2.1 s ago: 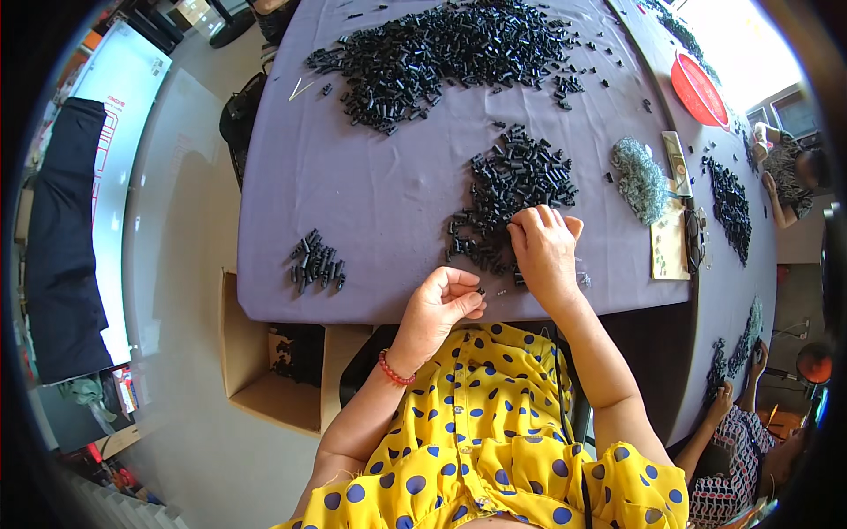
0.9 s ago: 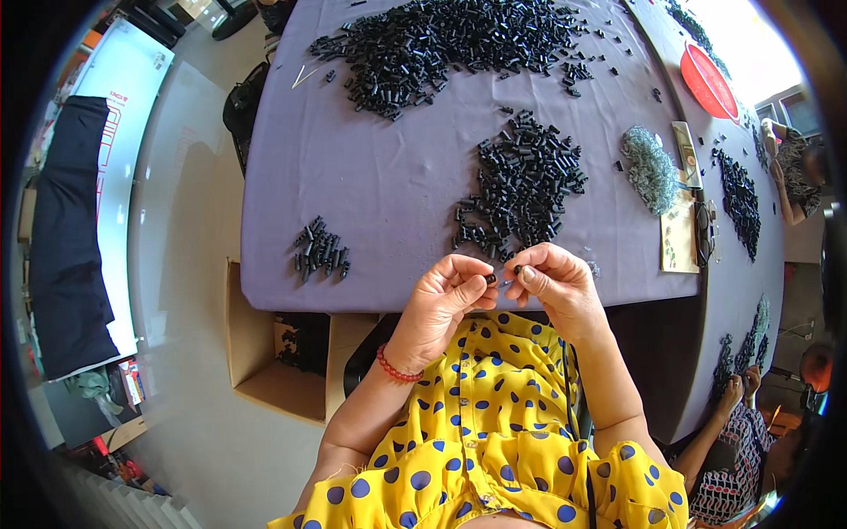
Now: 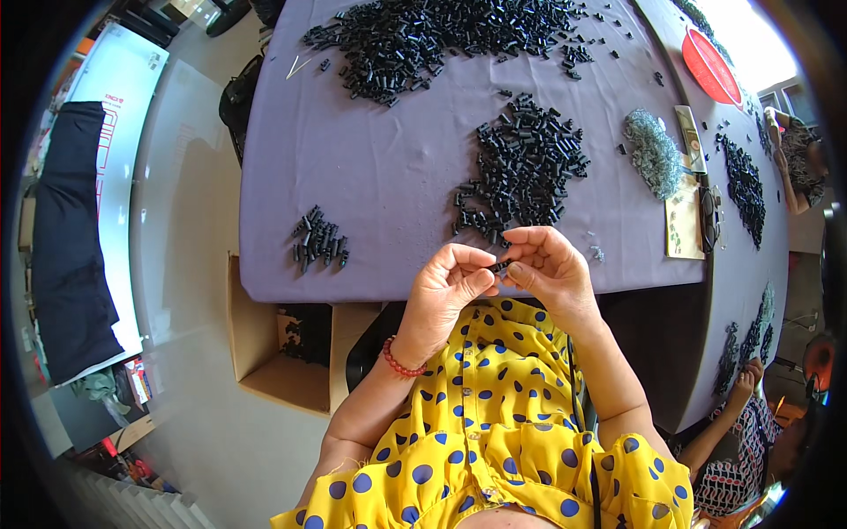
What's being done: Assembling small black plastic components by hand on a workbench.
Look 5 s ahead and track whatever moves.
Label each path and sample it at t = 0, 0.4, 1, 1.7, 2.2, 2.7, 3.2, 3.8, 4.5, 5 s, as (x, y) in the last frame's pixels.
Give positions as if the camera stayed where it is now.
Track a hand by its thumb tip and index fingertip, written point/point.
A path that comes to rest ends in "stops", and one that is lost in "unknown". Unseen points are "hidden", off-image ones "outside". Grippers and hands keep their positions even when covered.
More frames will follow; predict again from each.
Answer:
left hand: (487, 272)/(487, 259) (487, 275)/(486, 259) (485, 265)/(483, 251) (487, 268)/(490, 251) (485, 265)/(496, 256) (479, 269)/(479, 249) (334, 239)/(308, 222) (504, 265)/(514, 245) (487, 247)/(503, 222) (487, 252)/(501, 224)
right hand: (510, 267)/(506, 233) (511, 272)/(505, 244) (505, 270)/(507, 258) (492, 288)/(502, 259) (496, 286)/(498, 256) (492, 286)/(494, 244) (517, 265)/(507, 251) (583, 266)/(584, 251) (534, 274)/(538, 254) (516, 271)/(515, 262)

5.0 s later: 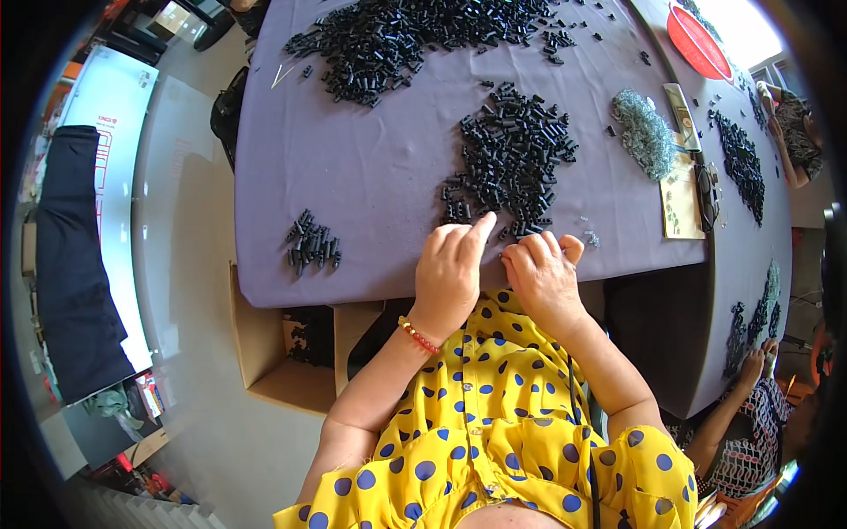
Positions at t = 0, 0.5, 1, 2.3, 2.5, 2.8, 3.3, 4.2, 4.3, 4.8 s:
left hand: (479, 244)/(490, 215) (490, 272)/(484, 231) (484, 268)/(481, 247) (489, 269)/(488, 246) (488, 267)/(486, 245) (492, 269)/(490, 249) (497, 271)/(496, 251) (492, 259)/(491, 243) (491, 258)/(489, 241) (497, 266)/(495, 244)
right hand: (511, 261)/(508, 253) (509, 263)/(513, 250) (505, 267)/(505, 259) (504, 264)/(505, 256) (504, 267)/(503, 260) (517, 214)/(513, 201) (503, 202)/(502, 193) (528, 232)/(515, 230) (529, 239)/(516, 237) (526, 253)/(516, 241)

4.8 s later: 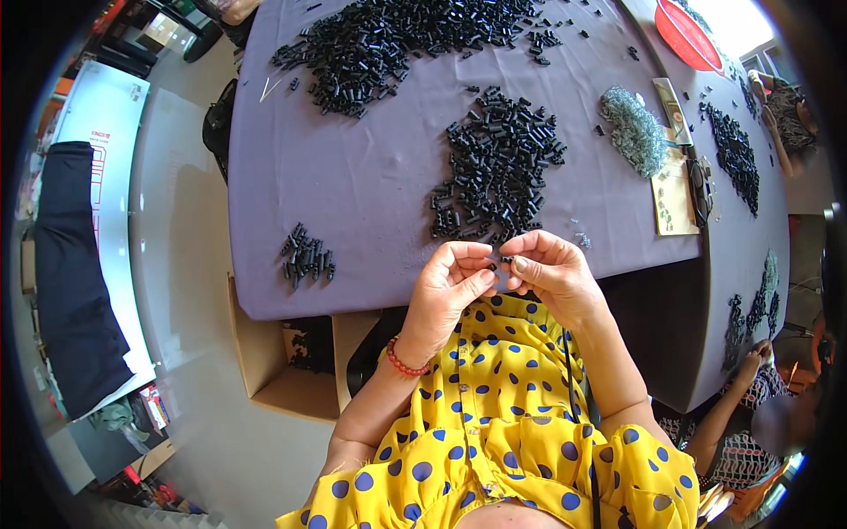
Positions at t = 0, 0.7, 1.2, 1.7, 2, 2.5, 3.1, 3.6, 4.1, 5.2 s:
small black plastic sleeve: (491, 267) (492, 271) (492, 271) (493, 275) (491, 277) (491, 278) (493, 284) (494, 290) hidden hidden
small black plastic plunger: (507, 259) (503, 263) (500, 262) (497, 268) (494, 271) (491, 270) (492, 273) (495, 282) hidden hidden
left hand: (488, 272)/(486, 251) (488, 277)/(486, 255) (486, 277)/(485, 257) (484, 276)/(487, 257) (479, 275)/(483, 258) (476, 271)/(480, 256) (478, 273)/(477, 253) (481, 278)/(491, 264) (467, 276)/(465, 250) (460, 242)/(460, 217)
right hand: (517, 259)/(506, 247) (511, 257)/(501, 252) (508, 257)/(499, 251) (505, 264)/(500, 258) (502, 267)/(499, 260) (490, 286)/(489, 259) (486, 293)/(491, 259) (485, 301)/(493, 272) (483, 297)/(486, 260) (510, 276)/(503, 267)

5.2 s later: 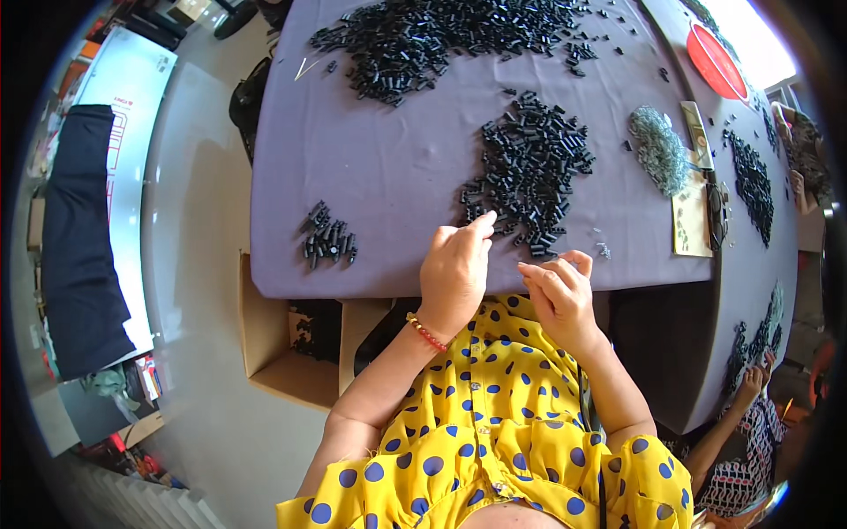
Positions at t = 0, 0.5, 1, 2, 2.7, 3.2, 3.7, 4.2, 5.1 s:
small black plastic plunger: hidden hidden hidden hidden hidden hidden hidden (531, 230) (519, 251)
left hand: (485, 239)/(488, 213) (497, 236)/(507, 210) (496, 241)/(503, 214) (510, 277)/(511, 246) (501, 273)/(496, 248) (503, 282)/(499, 255) (506, 282)/(503, 257) (505, 281)/(502, 258) (495, 271)/(489, 243)
right hand: (530, 278)/(525, 268) (596, 238)/(599, 233) (598, 227)/(601, 227) (528, 270)/(530, 252) (519, 277)/(510, 259) (520, 233)/(512, 222) (515, 241)/(508, 230) (537, 215)/(520, 216) (525, 251)/(517, 241)

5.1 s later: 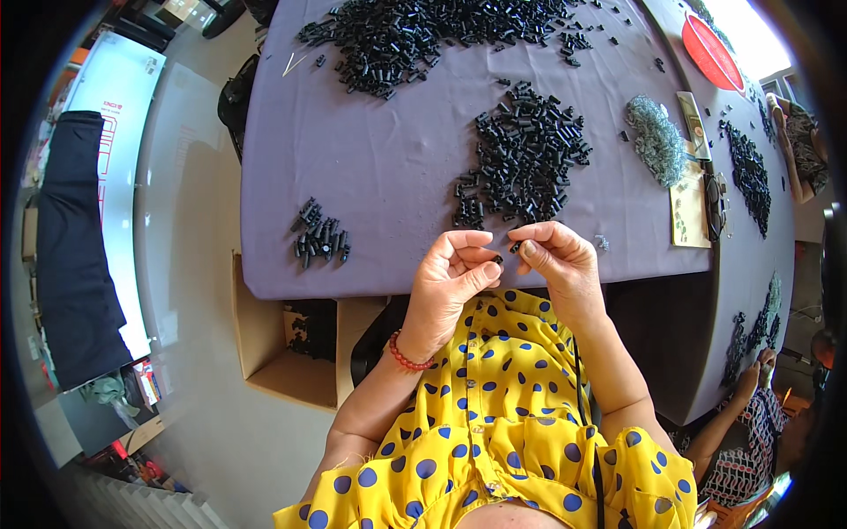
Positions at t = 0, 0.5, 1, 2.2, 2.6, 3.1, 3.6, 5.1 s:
small black plastic sleeve: (498, 259) (500, 260) (500, 261) (508, 264) (503, 265) (507, 269) (509, 273) hidden
small black plastic plunger: (515, 246) (511, 251) (508, 253) (512, 259) (505, 257) (511, 259) (510, 265) hidden
left hand: (490, 267)/(484, 238) (495, 269)/(487, 238) (497, 271)/(488, 241) (496, 258)/(500, 243) (490, 259)/(492, 242) (495, 263)/(494, 242) (497, 261)/(507, 249) (336, 236)/(312, 219)
right hand: (522, 245)/(513, 235) (519, 250)/(511, 240) (515, 253)/(507, 243) (517, 260)/(517, 251) (506, 273)/(506, 245) (502, 279)/(508, 243) (504, 281)/(509, 251) (526, 260)/(515, 247)

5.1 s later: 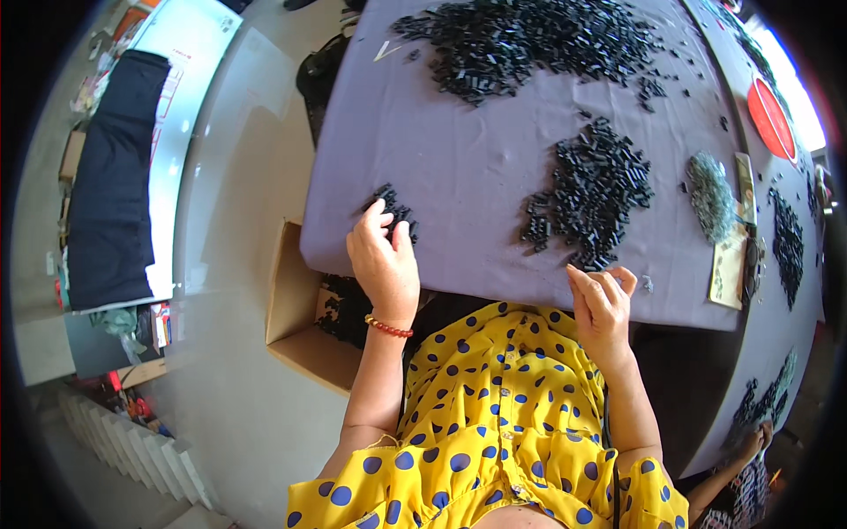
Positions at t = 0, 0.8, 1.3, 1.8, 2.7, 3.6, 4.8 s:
left hand: (403, 225)/(384, 204) (539, 235)/(551, 210) (542, 242)/(559, 211) (539, 242)/(555, 210) (548, 251)/(547, 220) (558, 291)/(562, 263) (556, 285)/(560, 276)
right hand: (577, 285)/(571, 270) (576, 293)/(572, 278) (629, 294)/(636, 273) (642, 287)/(648, 276) (632, 280)/(636, 276) (579, 292)/(581, 282) (577, 292)/(577, 282)

